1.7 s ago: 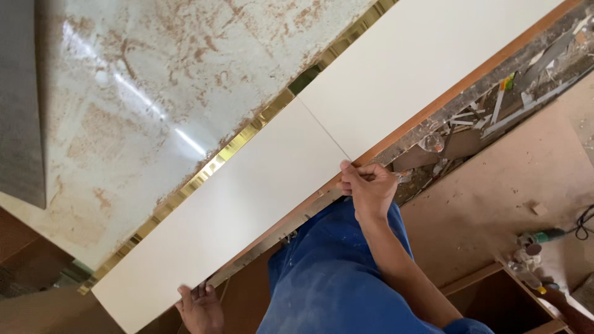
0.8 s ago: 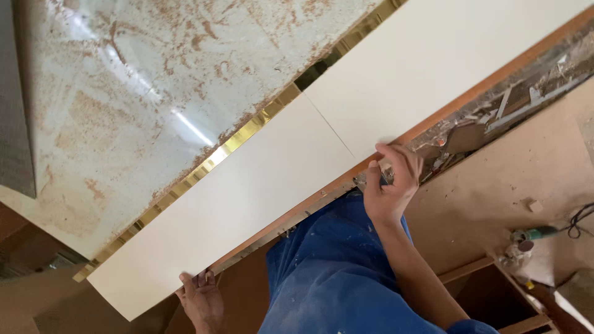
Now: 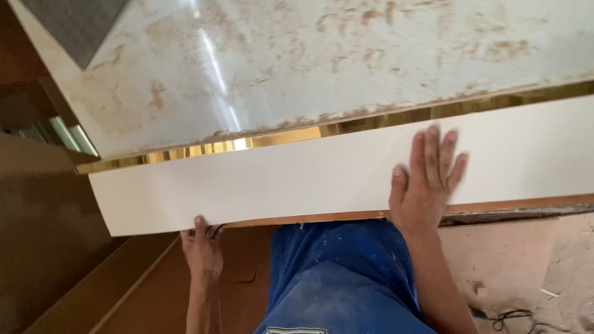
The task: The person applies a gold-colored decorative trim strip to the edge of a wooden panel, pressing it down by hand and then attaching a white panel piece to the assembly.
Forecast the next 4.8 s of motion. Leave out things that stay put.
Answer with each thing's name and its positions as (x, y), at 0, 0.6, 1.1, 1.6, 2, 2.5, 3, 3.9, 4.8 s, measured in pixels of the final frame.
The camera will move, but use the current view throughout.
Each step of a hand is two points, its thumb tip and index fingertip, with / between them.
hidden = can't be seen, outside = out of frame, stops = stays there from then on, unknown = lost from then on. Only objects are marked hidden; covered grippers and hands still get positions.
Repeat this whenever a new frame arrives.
white laminate panel piece: (246, 184) (227, 185) (227, 184) (229, 184) (230, 181) (233, 181) (231, 182) (242, 186) (212, 185)
left hand: (197, 218)/(195, 221) (195, 214)/(192, 220) (196, 214)/(191, 217) (196, 215)/(194, 221) (189, 213)/(194, 221) (195, 212)/(193, 217) (192, 211)/(194, 222) (195, 212)/(195, 209) (200, 208)/(200, 209)
right hand: (401, 170)/(423, 136) (440, 223)/(464, 206) (411, 191)/(423, 161) (414, 164)/(425, 134) (413, 184)/(420, 153) (498, 193)/(524, 167) (421, 178)/(434, 143) (401, 110)/(404, 97) (251, 139)/(246, 130)

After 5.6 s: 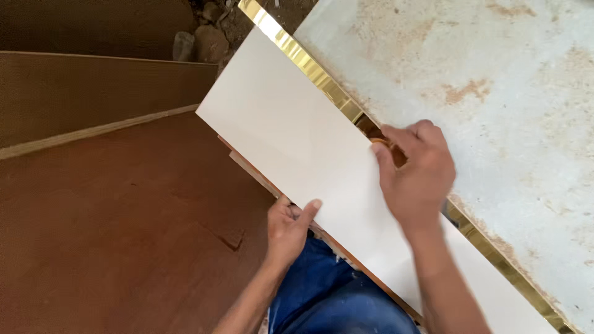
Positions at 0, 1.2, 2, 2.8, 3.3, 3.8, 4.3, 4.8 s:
white laminate panel piece: (339, 181) (332, 171) (310, 180) (363, 243) (355, 234) (362, 242) (378, 249) (382, 265)
left hand: (316, 205)/(307, 204) (319, 198)/(295, 213) (293, 199)/(282, 212) (296, 208)/(286, 211) (288, 209)/(271, 203) (293, 214)/(276, 207) (300, 217)/(283, 204) (298, 219)/(276, 203)
right hand: (374, 146)/(383, 134) (281, 53)/(298, 48) (314, 112)/(321, 104) outside/(549, 331) outside outside outside outside

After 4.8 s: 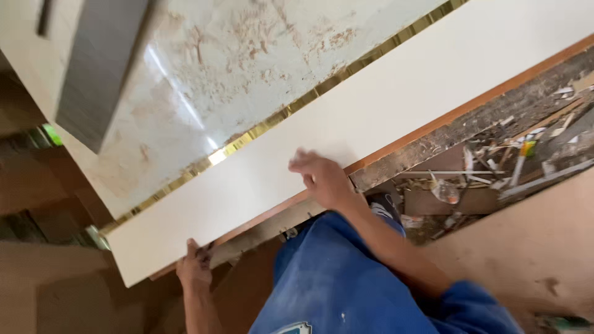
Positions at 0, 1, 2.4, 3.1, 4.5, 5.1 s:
white laminate panel piece: (223, 197) (235, 189) (198, 203) stops
left hand: (189, 238)/(190, 248) (189, 235)/(191, 246) (305, 149)/(277, 130) (155, 224)/(132, 228) (150, 210)/(125, 211) (190, 167)/(160, 180)
right hand: (307, 165)/(295, 157) (319, 195)/(314, 173) (501, 87)/(483, 76) (412, 108)/(411, 82) (378, 129)/(385, 103) (391, 128)/(388, 103)

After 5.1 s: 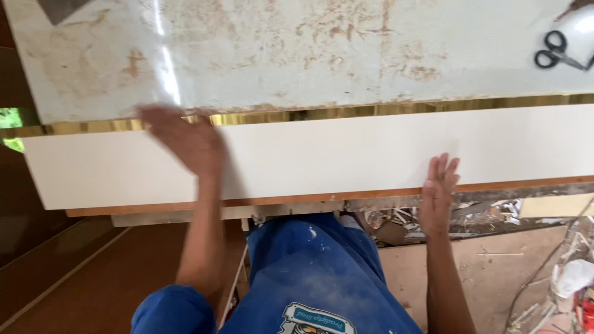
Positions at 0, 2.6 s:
left hand: (201, 111)/(155, 108) (443, 270)/(440, 252)

